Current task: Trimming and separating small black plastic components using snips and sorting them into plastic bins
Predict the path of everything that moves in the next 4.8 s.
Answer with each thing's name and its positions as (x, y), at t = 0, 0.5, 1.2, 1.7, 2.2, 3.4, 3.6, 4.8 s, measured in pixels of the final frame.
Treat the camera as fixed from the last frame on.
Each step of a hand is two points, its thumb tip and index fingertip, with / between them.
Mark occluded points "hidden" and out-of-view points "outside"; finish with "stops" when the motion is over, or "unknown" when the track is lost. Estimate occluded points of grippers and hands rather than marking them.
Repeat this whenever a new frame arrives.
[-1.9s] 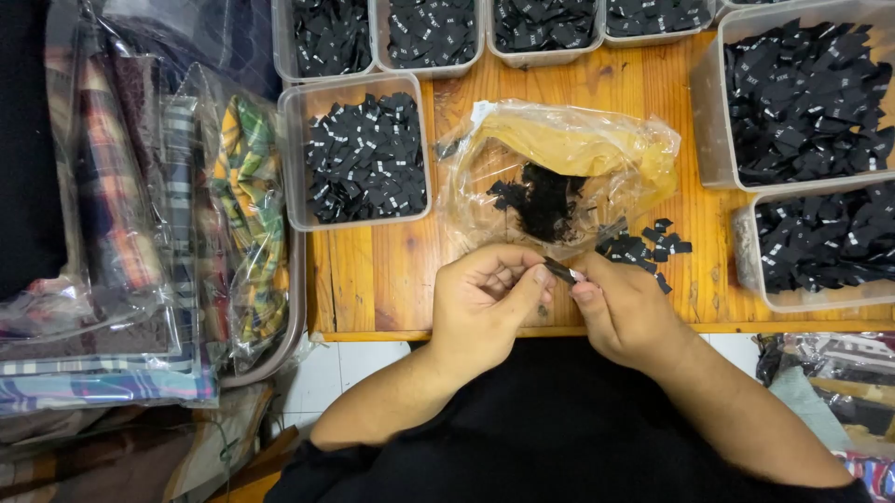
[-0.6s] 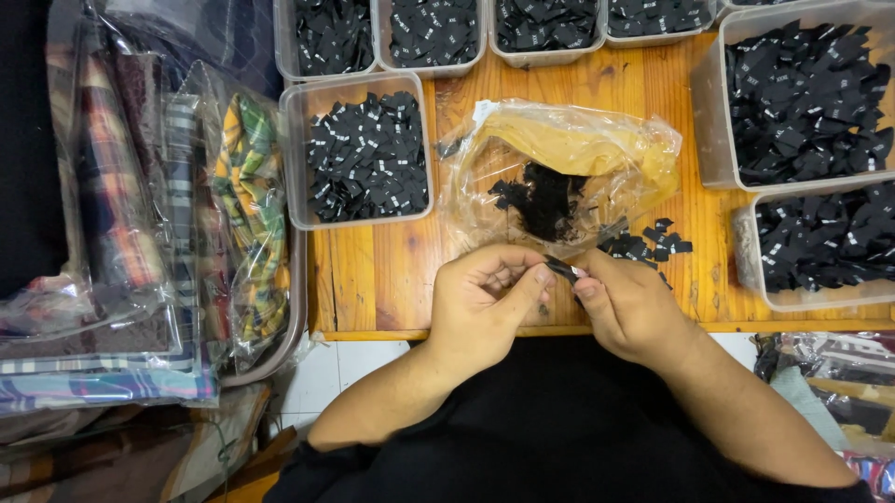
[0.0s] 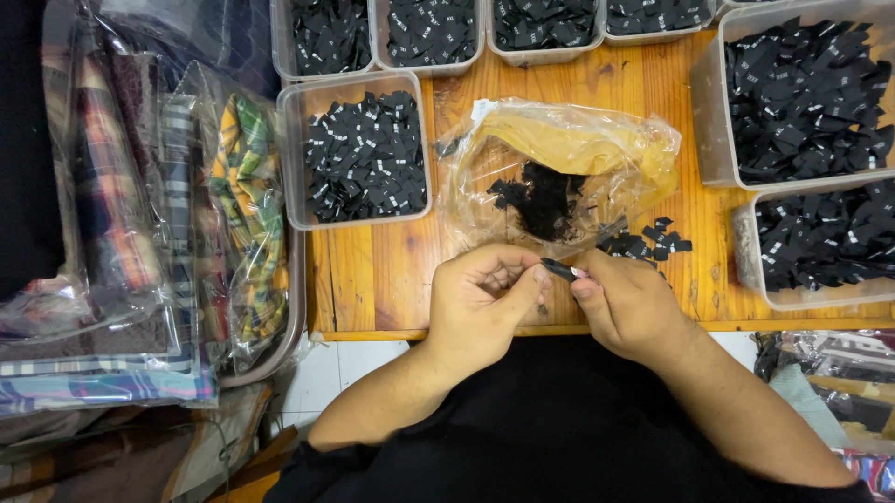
pink-handled thread snips: (576, 274) (575, 274) (587, 256) (596, 250) (595, 249) (590, 268) (591, 271) (574, 278)
left hand: (541, 270)/(545, 263) (541, 273)/(545, 266) (543, 258)/(546, 248) (540, 260)/(538, 229) (541, 263)/(555, 246) (538, 261)/(535, 241) (539, 263)/(537, 248) (544, 268)/(519, 237)
right hand: (582, 279)/(580, 286) (579, 281)/(577, 286) (602, 257)/(591, 273) (611, 249)/(594, 271) (615, 250)/(595, 270) (594, 278)/(582, 276) (595, 281)/(581, 279) (571, 279)/(559, 281)

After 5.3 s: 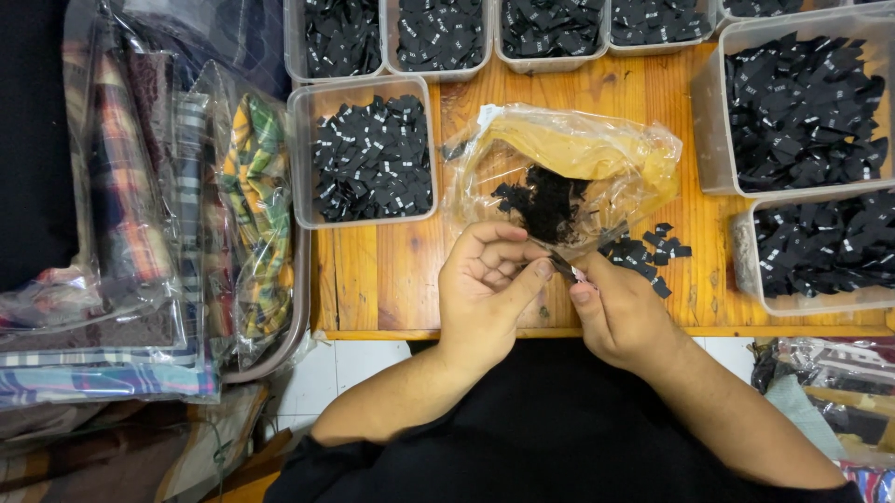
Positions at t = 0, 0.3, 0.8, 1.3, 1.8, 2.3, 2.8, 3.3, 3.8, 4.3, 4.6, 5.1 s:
pink-handled thread snips: (575, 274) (574, 274) (572, 273) (570, 273) (568, 271) (566, 270) (562, 266) (567, 259) (641, 258) (634, 271) (715, 259) outside
small black label piece: (551, 260) (551, 260) (549, 258) (547, 259) (547, 260) (544, 257) (541, 255) (537, 253) (555, 255) (575, 278) hidden hidden
left hand: (546, 263)/(520, 236) (546, 264)/(520, 236) (544, 262)/(521, 238) (541, 262)/(516, 237) (542, 264)/(517, 242) (540, 261)/(515, 239) (535, 259)/(511, 237) (532, 255)/(506, 235) (547, 261)/(529, 237) (554, 279)/(556, 246) (576, 297)/(577, 256) (551, 277)/(553, 260)
right hand: (580, 280)/(567, 285) (577, 277)/(564, 285) (575, 275)/(564, 286) (572, 283)/(566, 287) (572, 278)/(564, 284) (573, 276)/(568, 286) (570, 274)/(567, 286) (583, 260)/(574, 293) (605, 264)/(608, 256) (586, 273)/(590, 258) (645, 250)/(656, 234) outside

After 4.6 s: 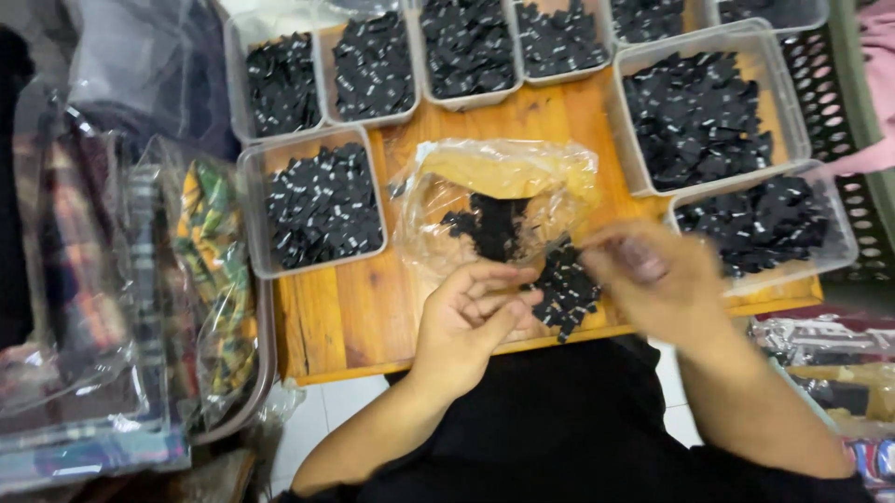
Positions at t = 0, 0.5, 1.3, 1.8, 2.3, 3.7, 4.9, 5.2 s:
pink-handled thread snips: (638, 256) outside (675, 252) (622, 258) (627, 256) (605, 259) (601, 256) (594, 260)
left hand: (522, 308)/(518, 270) (495, 292)/(495, 276) (483, 215)/(475, 192) (449, 198)/(450, 186) (458, 217)/(457, 206) (532, 268)/(530, 252) (531, 259)/(534, 254) (529, 261)/(532, 253)
right hand: (578, 256)/(585, 241) outside (638, 252)/(625, 247) (606, 255)/(612, 242) (609, 260)/(615, 248) (559, 268)/(555, 252) (550, 264)/(548, 252) (548, 262)/(549, 254)

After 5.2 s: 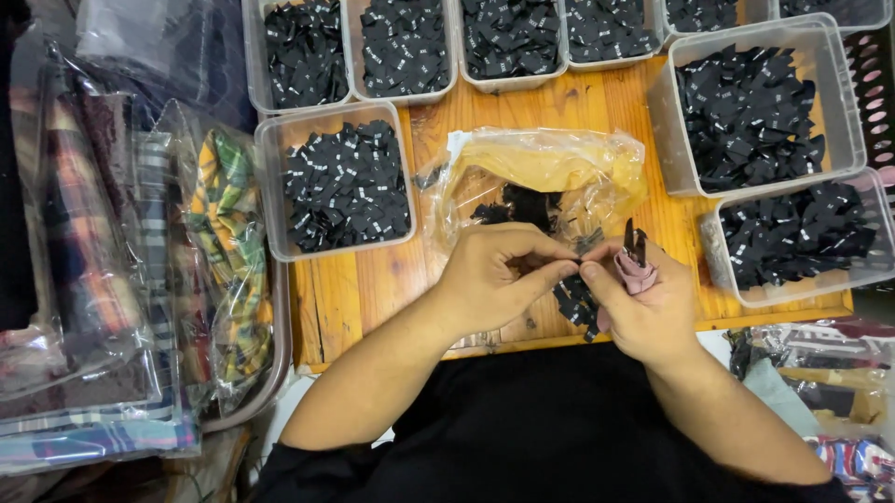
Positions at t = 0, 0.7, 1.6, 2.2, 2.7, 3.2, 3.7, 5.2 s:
pink-handled thread snips: (635, 265) (590, 267) (578, 265) (575, 263) (605, 258) (604, 258) (611, 257) (576, 264)
small black label piece: (578, 261) (569, 254) (563, 251) (560, 249) (550, 226) (535, 240) (554, 252) (558, 244)
left hand: (573, 264)/(578, 256) (560, 250)/(563, 248) (558, 251)/(561, 254) (555, 252)/(557, 249) (545, 240)/(556, 211) (538, 254)/(545, 235) (550, 249)/(543, 237) (552, 249)/(548, 207)
right hand: (585, 264)/(586, 255) (595, 275)/(583, 274) (584, 270)/(573, 277) (585, 265)/(573, 283) (627, 256)/(591, 285) (621, 257)/(590, 287) (630, 256)/(595, 285) (588, 267)/(575, 274)

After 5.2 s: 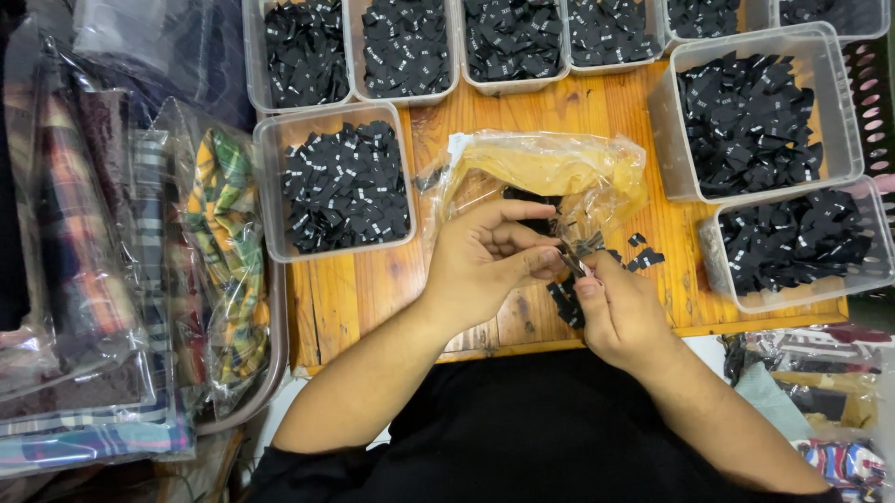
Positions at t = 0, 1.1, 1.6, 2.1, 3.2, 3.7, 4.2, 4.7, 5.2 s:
pink-handled thread snips: (579, 268) (573, 267) (570, 267) (569, 267) (558, 256) (623, 254) (606, 257) (832, 74) outside
small black label piece: (562, 249) (560, 251) (556, 250) (554, 251) (543, 244) (541, 241) (551, 254) hidden hidden
left hand: (556, 254)/(552, 212) (558, 257)/(554, 217) (553, 255)/(550, 214) (551, 256)/(549, 213) (537, 243)/(510, 224) (519, 235)/(522, 214) (528, 262)/(550, 211) (537, 239)/(510, 202) (523, 235)/(514, 235)
right hand: (591, 271)/(577, 279) (589, 268)/(570, 285) (583, 266)/(567, 286) (581, 272)/(569, 286) (570, 249)/(571, 294) (594, 251)/(593, 247) (565, 253)/(567, 236) (780, 69)/(774, 75) (833, 7)/(836, 11)

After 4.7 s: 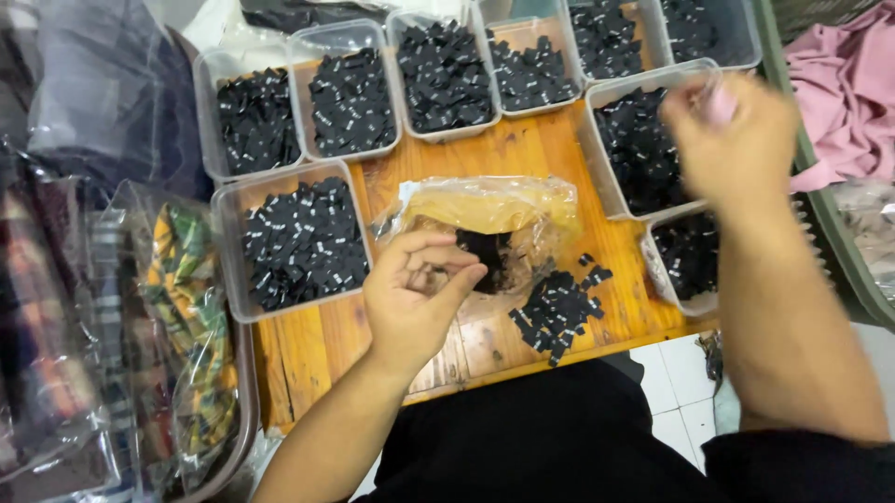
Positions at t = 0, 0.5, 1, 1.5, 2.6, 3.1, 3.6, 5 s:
pink-handled thread snips: (717, 101) (734, 30) (731, 105) (617, 265) (596, 274) (590, 260) (577, 252) (544, 266)
small black label piece: hidden hidden hidden hidden (565, 274) (535, 254) (517, 256) (523, 255)
clear yellowish plastic bag of black trimmings: (480, 236) (480, 236) (480, 236) (486, 213) (483, 197) stops
left hand: (484, 270)/(454, 240) (469, 269)/(460, 270) (502, 285)/(498, 283) (494, 282)/(506, 282) (489, 266)/(497, 257) (522, 261)/(522, 234) (494, 247)/(508, 235) (517, 255)/(524, 252)
right hand: (676, 100)/(672, 105) (717, 42)/(721, 45) (708, 101)/(701, 131) (593, 280)/(595, 271) (568, 281)/(560, 265) (541, 264)/(543, 246) (537, 261)/(535, 248) (549, 268)/(537, 275)

